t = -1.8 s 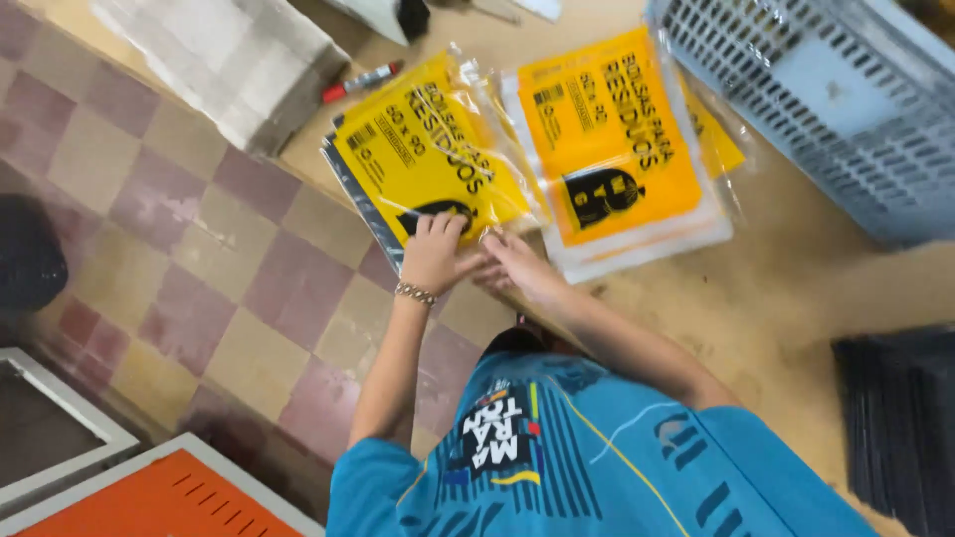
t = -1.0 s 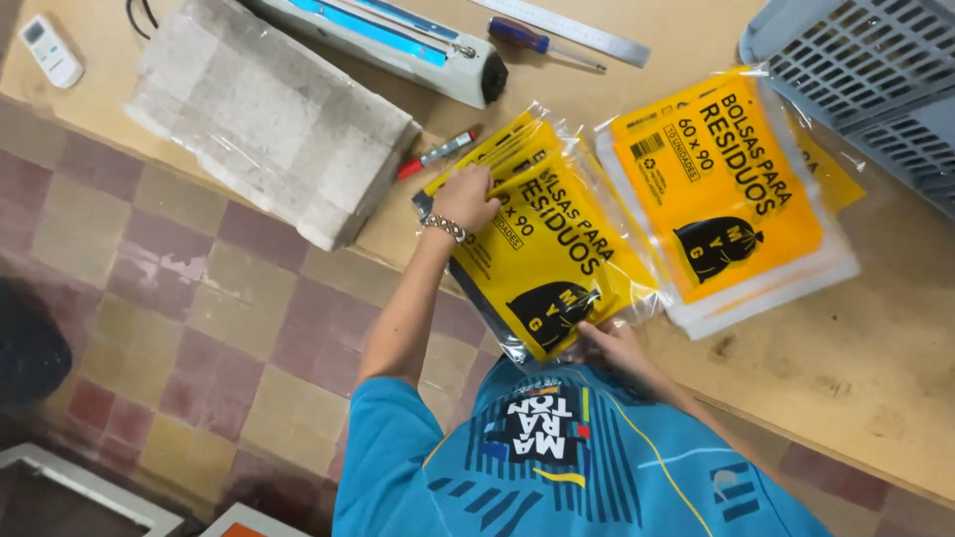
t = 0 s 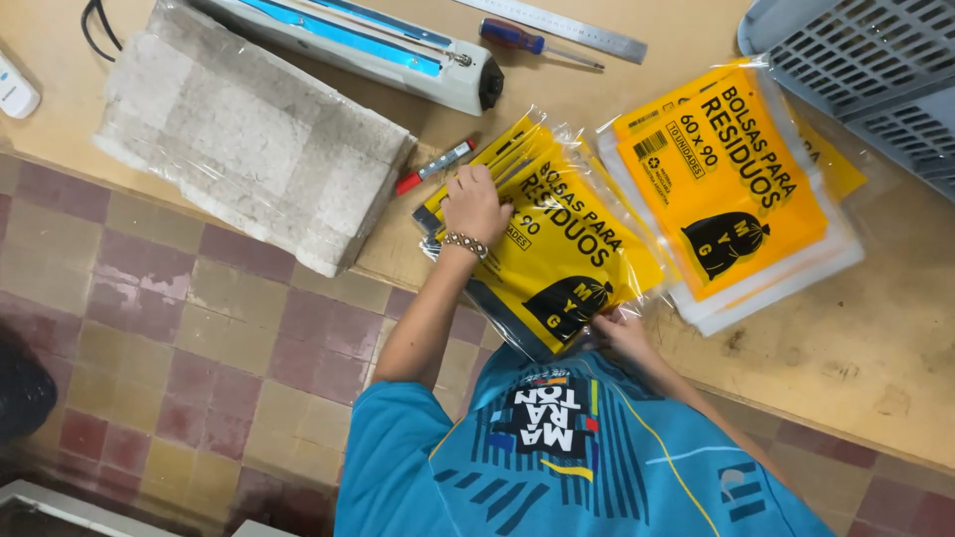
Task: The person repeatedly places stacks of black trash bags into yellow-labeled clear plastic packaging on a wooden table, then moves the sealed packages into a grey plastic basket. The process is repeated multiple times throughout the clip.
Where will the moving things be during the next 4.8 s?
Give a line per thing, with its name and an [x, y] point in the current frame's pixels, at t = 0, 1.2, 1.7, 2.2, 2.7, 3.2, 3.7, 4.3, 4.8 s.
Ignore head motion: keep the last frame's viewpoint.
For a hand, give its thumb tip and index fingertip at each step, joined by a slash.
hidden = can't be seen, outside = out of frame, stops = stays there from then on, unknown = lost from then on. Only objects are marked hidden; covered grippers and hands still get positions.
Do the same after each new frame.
bunch of yellow trash bag packages: [549, 251] [552, 263] [713, 359] outside outside outside outside stops
bunch of yellow trash bag packages: hidden [534, 211] [534, 211] [534, 211] [534, 211] [534, 211] [534, 211] [539, 246] [556, 257]
left hand: [508, 206]/[484, 181] [524, 226]/[523, 227] [604, 332]/[613, 349] outside outside outside [717, 168]/[712, 149] [494, 199]/[470, 181] [519, 212]/[504, 197]
right hand: [589, 315]/[593, 317] [597, 319]/[599, 316] [616, 260]/[599, 184] [953, 174]/[923, 167] outside outside unknown

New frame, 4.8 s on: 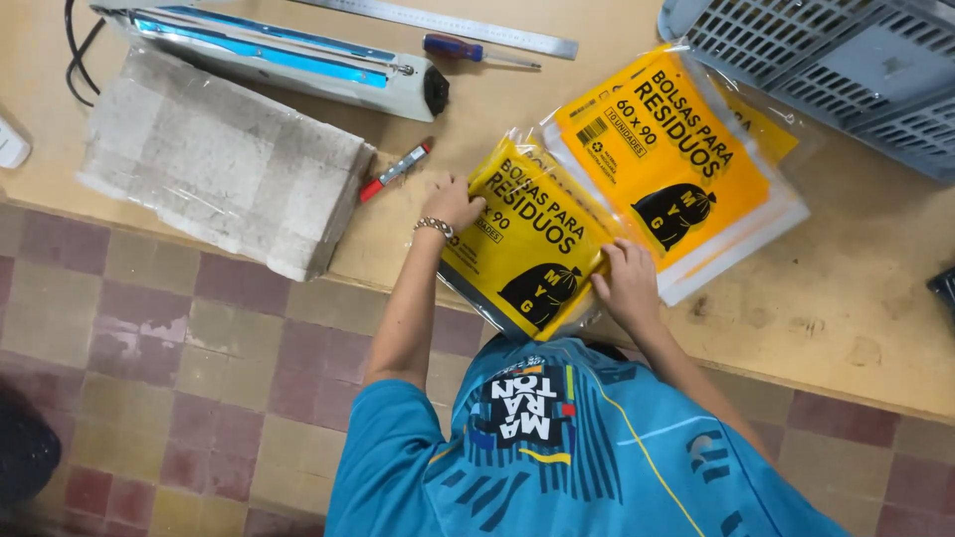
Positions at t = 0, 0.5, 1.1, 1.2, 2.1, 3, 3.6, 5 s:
bunch of yellow trash bag packages: [525, 246] [545, 252] [570, 266] [590, 260] outside outside hidden hidden
folded stack of black trash bags: outside outside outside outside outside outside [893, 296] [742, 282]
left hand: [484, 206]/[469, 195] [511, 209]/[510, 188] [530, 234]/[543, 218] [564, 247]/[580, 238] outside [754, 285]/[750, 274] [777, 247]/[773, 260] [712, 207]/[706, 205]
right hand: [590, 277]/[601, 247] [600, 286]/[615, 257] [631, 289]/[676, 258] [640, 287]/[687, 257] outside outside [892, 329]/[899, 316] [850, 290]/[852, 291]

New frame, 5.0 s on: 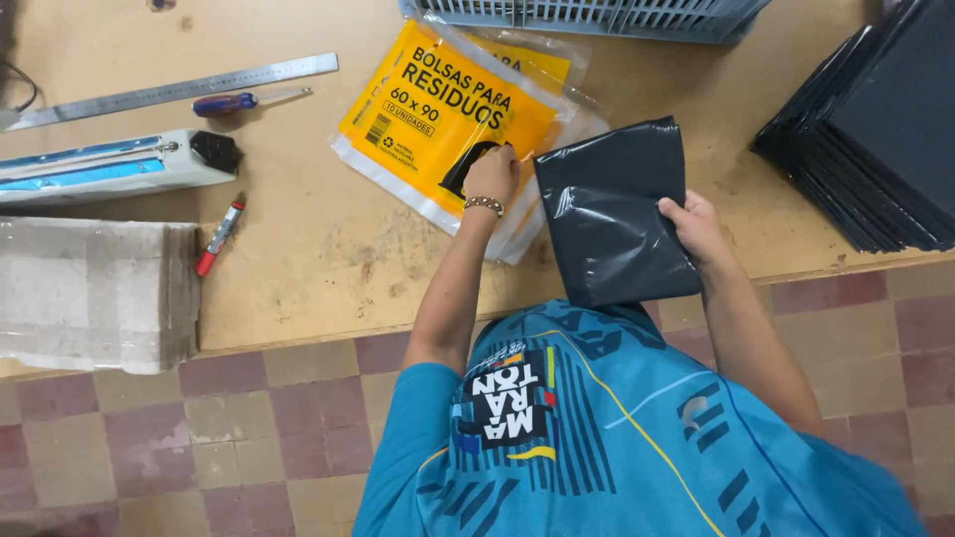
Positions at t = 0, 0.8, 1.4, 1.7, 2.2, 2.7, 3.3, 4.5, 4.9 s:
yellow-labeled clear plastic sleeve: [448, 122] [448, 123] [462, 146] [513, 210] [465, 173] [467, 175] [413, 182] [328, 250] [328, 250]
folded stack of black trash bags: [619, 212] [549, 222] [546, 249] [573, 278] hidden hidden hidden hidden hidden
yellow-labeled clear plastic sleeve: hidden hidden hidden [470, 108] [470, 108] [553, 229] [509, 187] [492, 143] [493, 146]
folded stack of black trash bags: [888, 127] [888, 127] [888, 127] [888, 127] [888, 127] [888, 127] [888, 127] outside [852, 139]
left hand: [517, 162]/[515, 162] [515, 175]/[507, 169] [476, 269]/[473, 263] [521, 322]/[518, 311] [491, 198]/[482, 200] [505, 229]/[509, 224] [384, 230]/[388, 225] [551, 222]/[523, 177] [615, 163]/[621, 167]
right hand: [658, 197]/[662, 197] [563, 139]/[578, 129] [574, 176]/[582, 187] [622, 230]/[626, 240] [525, 170]/[518, 186] [507, 107]/[501, 87] [486, 136]/[487, 127] [893, 171]/[903, 145] [761, 208]/[756, 205]

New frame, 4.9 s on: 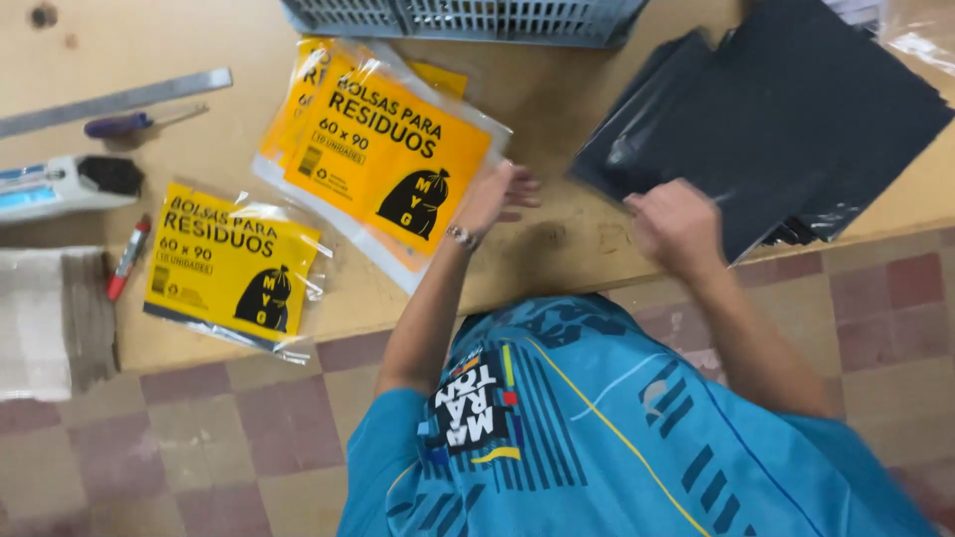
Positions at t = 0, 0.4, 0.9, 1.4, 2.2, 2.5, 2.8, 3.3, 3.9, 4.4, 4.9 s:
yellow-labeled clear plastic sleeve: [391, 157] [394, 158] [394, 158] [387, 148] [388, 147] [382, 144] [376, 156] [375, 162] [435, 226] [407, 199] [190, 240]
folded stack of black trash bags: [701, 149] [596, 215] [571, 218] [564, 193] [549, 214] [519, 234] [489, 253] [474, 260] [454, 282] hidden hidden
yellow-labeled clear plastic sleeve: hidden hidden hidden hidden hidden hidden hidden hidden [354, 135] [469, 260] [448, 208]
left hand: [514, 168]/[527, 170] [535, 192]/[511, 182] [495, 193]/[487, 193] [470, 192]/[449, 185] [444, 175]/[446, 178] [462, 180]/[445, 172] [456, 186]/[454, 187] [402, 277]/[390, 269] [474, 312]/[421, 283] [373, 229]/[362, 220] [97, 283]/[100, 275]
right hand: [638, 212]/[634, 209] [561, 254]/[556, 246] [597, 188]/[590, 177] [615, 171]/[611, 167] [596, 195]/[592, 194] [559, 214]/[553, 210] [508, 233]/[498, 218] [485, 173]/[487, 177] [488, 220]/[494, 235] [442, 207]/[446, 195] [460, 197]/[445, 173]

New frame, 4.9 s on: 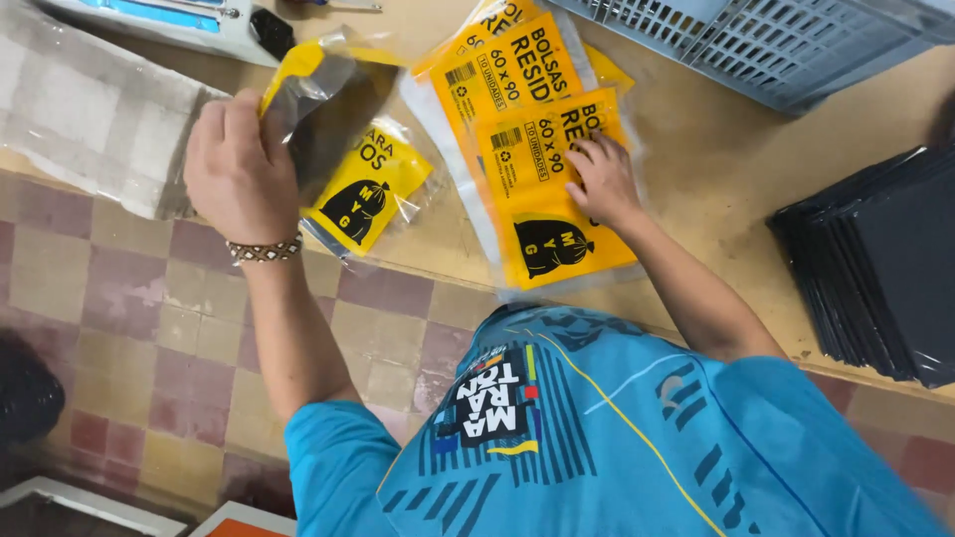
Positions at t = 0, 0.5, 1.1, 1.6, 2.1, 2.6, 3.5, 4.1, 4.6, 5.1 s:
yellow-labeled clear plastic sleeve: [328, 112] [331, 155] stops
yellow-labeled clear plastic sleeve: [555, 186] [570, 177] [520, 122] [521, 133] [521, 119] [519, 105] [520, 101] [522, 103] [517, 108] [560, 205]
folded stack of black trash bags: [895, 254] [893, 221] [870, 196] [638, 240] [682, 231] [654, 237] [641, 232] [575, 237] [567, 239] [583, 292]
left hand: [262, 110]/[268, 103] [547, 241]/[551, 196] [602, 161]/[608, 171] [626, 201]/[626, 185] [566, 197]/[560, 189] [572, 175]/[565, 163] [565, 161]/[561, 164] [556, 189]/[555, 184] [497, 226]/[496, 215] [519, 317]/[519, 302]
right hand: [570, 181]/[566, 153] [846, 257]/[884, 232] [795, 241]/[785, 238] [678, 228]/[685, 187] [742, 236]/[739, 233] [713, 243]/[713, 239] [697, 234]/[694, 232] [612, 158]/[639, 157] [611, 151]/[612, 157] [642, 269]/[645, 280]

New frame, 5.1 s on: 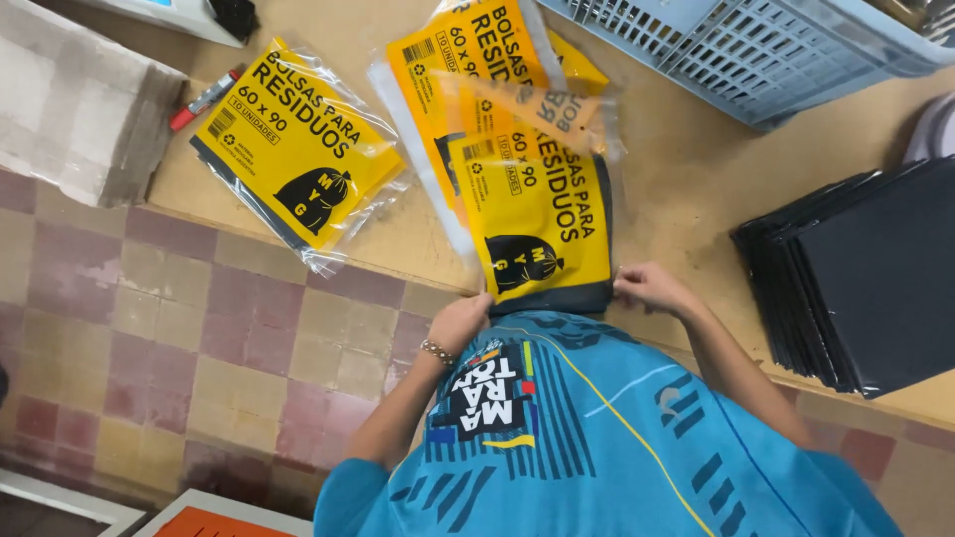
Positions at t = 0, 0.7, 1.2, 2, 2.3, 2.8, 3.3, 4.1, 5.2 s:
yellow-labeled clear plastic sleeve: [534, 209] [502, 208] [424, 249] [279, 143] stops
yellow-labeled clear plastic sleeve: [545, 112] [545, 112] [523, 134] [521, 135] [525, 117] [492, 115] [492, 109] [486, 104] [487, 98]
folded stack of black trash bags: [880, 276] [880, 276] [880, 276] [796, 275] [842, 253] [625, 263] [632, 247] [613, 242] [538, 232]
left hand: [490, 319]/[490, 304] [472, 219]/[473, 201] [350, 249]/[346, 232] [442, 191]/[431, 166] [532, 197]/[521, 144] [587, 210]/[580, 195] [535, 187]/[536, 176] [525, 165]/[525, 166] [463, 197]/[461, 177]
right hand: [613, 278]/[615, 289] [543, 195]/[545, 169] [535, 165]/[549, 130] [800, 281]/[825, 257] [827, 271]/[824, 262] [574, 282]/[576, 269] [671, 242]/[672, 240] [660, 250]/[662, 252] [581, 152]/[586, 151]

